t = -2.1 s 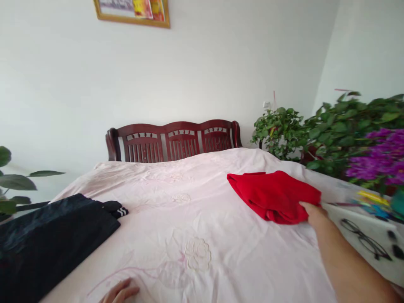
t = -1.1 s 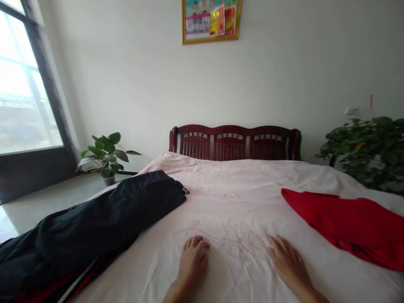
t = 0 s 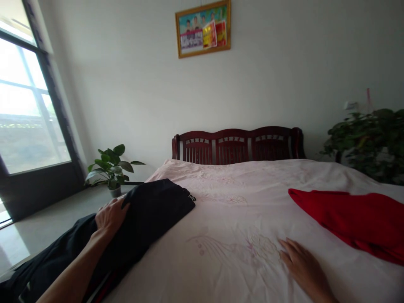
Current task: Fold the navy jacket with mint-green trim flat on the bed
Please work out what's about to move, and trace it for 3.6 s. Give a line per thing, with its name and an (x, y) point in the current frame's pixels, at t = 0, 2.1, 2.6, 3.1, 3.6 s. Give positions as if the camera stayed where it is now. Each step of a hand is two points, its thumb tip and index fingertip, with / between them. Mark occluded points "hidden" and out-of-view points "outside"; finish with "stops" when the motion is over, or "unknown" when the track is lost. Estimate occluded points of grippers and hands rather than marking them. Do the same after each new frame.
navy jacket with mint-green trim: (120, 236) (272, 270) (215, 261) (229, 252) (234, 237)
left hand: (129, 201)/(125, 203) (209, 262)/(230, 252) (173, 225)/(170, 225) (246, 282)/(251, 281) (192, 221)/(193, 223)
right hand: (283, 251)/(280, 241) outside/(344, 294) (264, 247)/(258, 249) (229, 230)/(227, 216) (307, 175)/(326, 164)

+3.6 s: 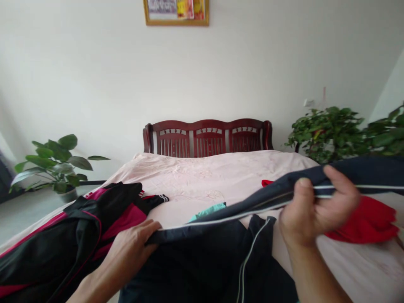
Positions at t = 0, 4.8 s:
right hand: (298, 173)/(320, 158) (262, 214)/(261, 207)

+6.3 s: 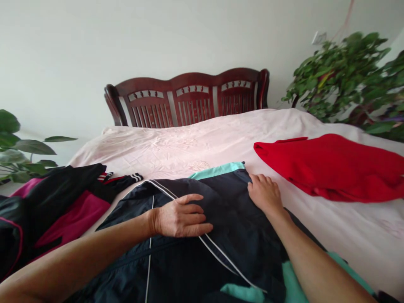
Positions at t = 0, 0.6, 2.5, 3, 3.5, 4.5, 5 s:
navy jacket with mint-green trim: (196, 240) (196, 240) outside outside outside (180, 297) (194, 234)
left hand: (201, 232)/(211, 234) (169, 188)/(169, 175) outside unknown

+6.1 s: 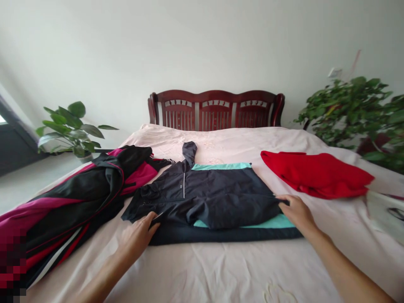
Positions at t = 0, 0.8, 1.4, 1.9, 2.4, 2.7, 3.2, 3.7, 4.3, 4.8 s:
left hand: (158, 222)/(157, 220) (165, 213)/(167, 211) (161, 223)/(170, 219) (153, 227)/(162, 227) (152, 229)/(161, 230) (152, 229)/(160, 230) (152, 223)/(158, 221) (144, 223)/(148, 224) (137, 239)/(138, 227) (133, 232)/(128, 238)
right hand: (282, 202)/(276, 197) (287, 184)/(282, 180) (285, 205)/(276, 204) (312, 232)/(300, 227) (301, 226)/(292, 215) (212, 204)/(214, 201) (212, 193)/(214, 196) (253, 226)/(247, 210) (267, 223)/(261, 209) (268, 223)/(263, 210)

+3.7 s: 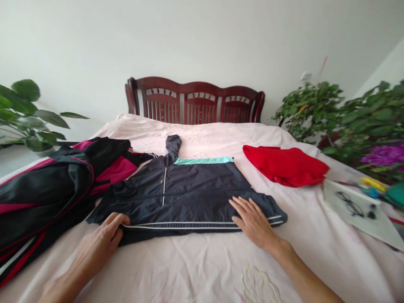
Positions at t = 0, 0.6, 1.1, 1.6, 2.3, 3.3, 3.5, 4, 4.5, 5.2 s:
left hand: (120, 224)/(126, 225) (113, 242)/(114, 229) (107, 235)/(101, 243) (183, 222)/(186, 202) (164, 231)/(165, 209) (153, 170)/(152, 163) (151, 168)/(152, 165) (149, 182)/(149, 183) (150, 182)/(155, 185) (137, 189)/(144, 188)
right hand: (234, 216)/(229, 202) (246, 213)/(242, 200) (248, 212)/(243, 200) (205, 217)/(200, 201) (250, 210)/(246, 197) (199, 165)/(198, 161) (206, 167)/(201, 169) (236, 179)/(225, 176) (194, 160)/(193, 163) (204, 175)/(204, 172)

